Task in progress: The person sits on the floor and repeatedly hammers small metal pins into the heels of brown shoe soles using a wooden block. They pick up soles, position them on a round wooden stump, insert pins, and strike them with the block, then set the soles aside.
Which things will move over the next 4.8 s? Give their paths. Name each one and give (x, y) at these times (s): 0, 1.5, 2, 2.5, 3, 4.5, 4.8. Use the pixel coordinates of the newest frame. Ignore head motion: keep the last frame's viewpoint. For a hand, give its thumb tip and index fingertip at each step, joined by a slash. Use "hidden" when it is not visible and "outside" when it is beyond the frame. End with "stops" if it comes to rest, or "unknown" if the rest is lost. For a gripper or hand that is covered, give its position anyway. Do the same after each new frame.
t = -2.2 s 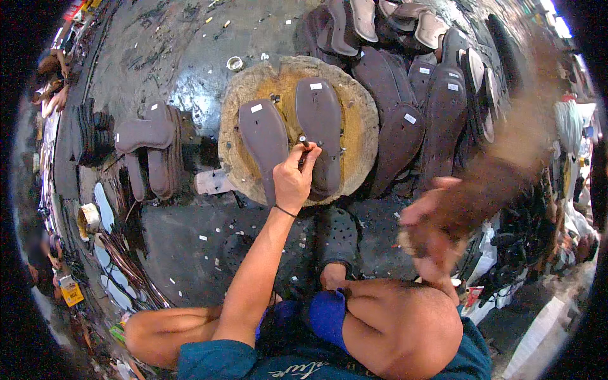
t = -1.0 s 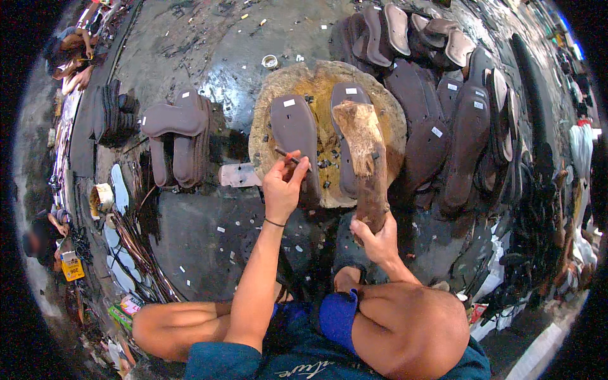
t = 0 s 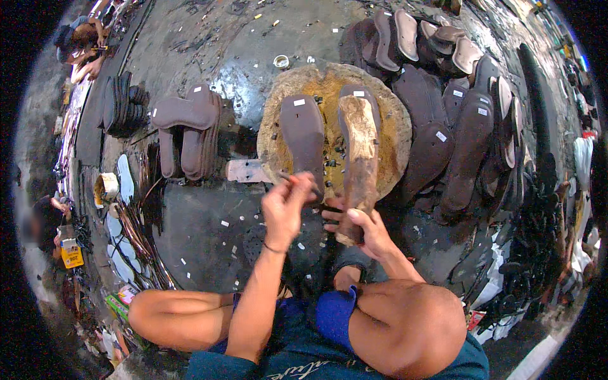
wooden striking block: (359, 163) (399, 209) (402, 217) (402, 217) (402, 217) (405, 241) (414, 206)
small metal punch: (298, 183) (214, 145) (234, 152) (257, 160) (284, 171) (265, 64) (263, 98)
brown shoe sole: (303, 142) (303, 142) (307, 142) (415, 44) stops
brown shoe sole: (184, 112) (184, 112) (178, 114) (165, 121) (313, 138) (291, 137) (291, 137)
brown shoe sole: hidden hidden hidden (175, 120) (331, 133) (357, 133) (357, 133)
left hand: (305, 181)/(307, 182) (225, 136)/(225, 135) (203, 107)/(173, 123) (192, 129)/(179, 132) (323, 183)/(307, 154) (276, 64)/(269, 62) (267, 95)/(267, 90)
right hand: (347, 209)/(340, 201) (378, 224)/(400, 195) (304, 203)/(312, 166) (343, 130)/(364, 93) (337, 186)/(344, 159) (387, 279)/(407, 263) (395, 253)/(422, 231)

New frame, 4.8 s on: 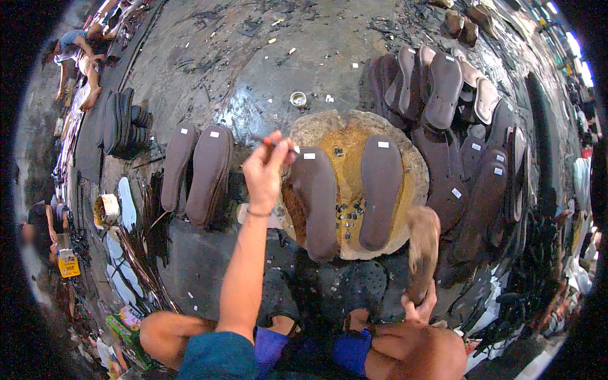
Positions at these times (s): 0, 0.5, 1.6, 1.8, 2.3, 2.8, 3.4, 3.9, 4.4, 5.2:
wooden striking block: (422, 252) (425, 193) (421, 194) (421, 200) (528, 293) (398, 193) (432, 236) (448, 243) (412, 224) (514, 315)
small metal punch: (277, 145) (282, 160) (344, 166) (348, 143) (367, 150) (336, 147) (364, 201) (386, 212) (371, 242) (354, 201)
left hand: (283, 144)/(281, 136) (297, 165)/(293, 160) (349, 163)/(350, 162) (357, 144)/(355, 142) (373, 157)/(369, 152) (344, 141)/(346, 149) (376, 203)/(373, 201) (385, 217)/(384, 209) (378, 247)/(378, 241) (365, 210)/(358, 203)
right hand: (401, 295)/(427, 274) (381, 281)/(392, 246) (393, 233)/(400, 223) (392, 245)/(400, 233) (489, 312)/(526, 248) (377, 230)/(375, 225) (394, 284)/(405, 270) (402, 289)/(410, 278) (391, 257)/(383, 250) (455, 325)/(483, 266)

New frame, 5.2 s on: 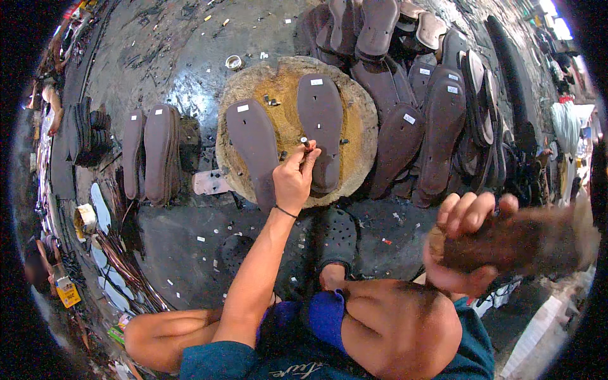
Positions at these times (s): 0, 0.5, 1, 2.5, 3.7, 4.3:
wooden striking block: (513, 242) (337, 168) (322, 138) (327, 158) (397, 213) (374, 210)
small metal punch: (305, 143) (259, 148) (243, 171) (240, 169) (221, 154) hidden
left hand: (317, 151)/(311, 146) (258, 140)/(265, 144) (243, 165)/(244, 158) (235, 165)/(241, 160) (219, 146)/(231, 147) (174, 173)/(153, 167)
right hand: (435, 262)/(457, 186) (339, 213)/(338, 208) (316, 204)/(323, 181) (318, 210)/(321, 200) (390, 255)/(410, 233) (274, 200)/(272, 163)

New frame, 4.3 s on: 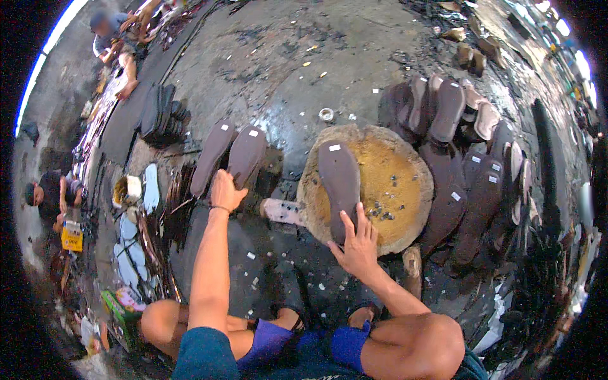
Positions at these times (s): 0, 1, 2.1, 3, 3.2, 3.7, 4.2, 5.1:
wooden striking block: (412, 270) (412, 270) (412, 270) (412, 270) (412, 270) (412, 270) (413, 289) (422, 186)
small metal punch: hidden hidden (299, 208) (297, 208) (342, 216) (306, 177) (320, 109) (325, 159)
brown shoe sole: (340, 188) (484, 139) stops
brown shoe sole: hidden (252, 170) (407, 201) (400, 197) (400, 194) (397, 193) (396, 198) (396, 198)
brown shoe sole: hidden (237, 169) (330, 202) (346, 190) stops
brown shoe sole: hidden (225, 162) (310, 198) (283, 208) stops
left hand: (246, 191)/(228, 178) (239, 182)/(221, 179) (322, 226)/(320, 214) (307, 213)/(306, 204) (360, 225)/(357, 215) (315, 179)/(315, 176) (331, 114)/(322, 112) (337, 164)/(333, 161)
right hand: (337, 242)/(347, 211) (337, 228)/(351, 201) (333, 253)/(333, 220) (381, 235)/(401, 209) (364, 233)/(362, 232) (372, 238)/(399, 210) (399, 315)/(423, 302) (396, 254)/(406, 232)

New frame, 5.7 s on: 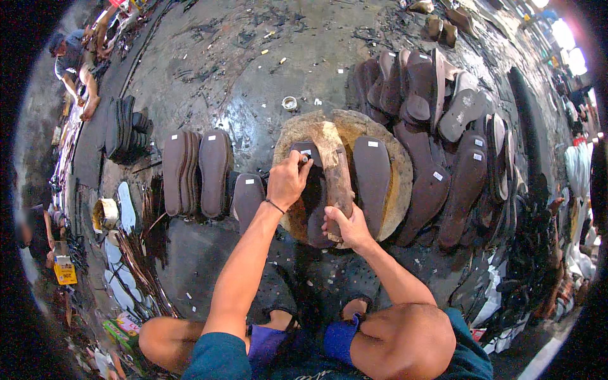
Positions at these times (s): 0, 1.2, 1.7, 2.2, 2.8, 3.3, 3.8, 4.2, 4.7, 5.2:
wooden striking block: (335, 176) (410, 199) (486, 181) (386, 183) (428, 227) (513, 250) (421, 214) (398, 215) (431, 209) (378, 222)
small metal punch: (303, 159) (343, 143) (352, 145) (353, 143) (344, 196) (370, 195) (347, 185) (335, 214) (345, 192) (343, 195)
left hand: (310, 161)/(300, 161) (355, 144)/(352, 142) (362, 155)/(359, 149) (361, 146)/(353, 150) (348, 194)/(349, 189) (379, 204)/(375, 199) (357, 184)/(357, 188) (345, 214)/(346, 208) (357, 200)/(353, 198) (350, 202)/(346, 197)
right hand: (327, 207)/(330, 208) (384, 245)/(395, 232) (433, 243)/(447, 203) (372, 217)/(373, 211) (394, 263)/(400, 255) (453, 290)/(468, 257) (399, 261)/(398, 247) (380, 253)/(385, 243) (408, 271)/(415, 249) (380, 265)/(374, 260)

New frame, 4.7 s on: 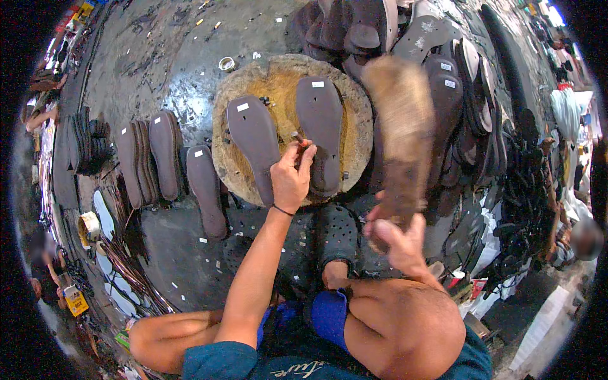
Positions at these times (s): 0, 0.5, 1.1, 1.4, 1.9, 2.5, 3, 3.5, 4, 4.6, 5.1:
wooden striking block: (402, 147) (345, 170) (349, 163) (388, 137) (352, 146) (329, 156) (466, 221) (383, 209) stops
small metal punch: (299, 141) (298, 145) (250, 174) (261, 155) (254, 154) (238, 169) (253, 168) (193, 176) (210, 167) (234, 154) hidden
brown shoe sole: (255, 142) (255, 142) (255, 142) (255, 142) (255, 142) (255, 142) (255, 142) (255, 142) (254, 145) outside outside
brown shoe sole: (206, 190) (206, 190) (206, 190) (206, 190) (206, 190) (206, 190) (206, 190) (206, 190) (202, 175) (256, 150) (260, 145)
brown shoe sole: (165, 154) (165, 154) (165, 154) (165, 154) (165, 154) (165, 154) (165, 154) (165, 154) (165, 154) (165, 154) (169, 139)
left hand: (314, 148)/(310, 146) (307, 151)/(303, 146) (256, 171)/(258, 165) (277, 161)/(271, 156) (272, 159)/(264, 160) (241, 166)/(244, 161) (256, 178)/(255, 174) (196, 170)/(200, 165) (223, 199)/(200, 198) (243, 153)/(244, 155) (188, 167)/(166, 165)
right hand: (380, 225)/(387, 197) (352, 219)/(347, 214) (326, 224)/(335, 202) (359, 226)/(365, 193) (338, 210)/(332, 195) (318, 219)/(321, 209) (345, 246)/(336, 185) (391, 239)/(417, 217) (271, 209)/(272, 172) (306, 139)/(317, 109) (271, 207)/(272, 164)

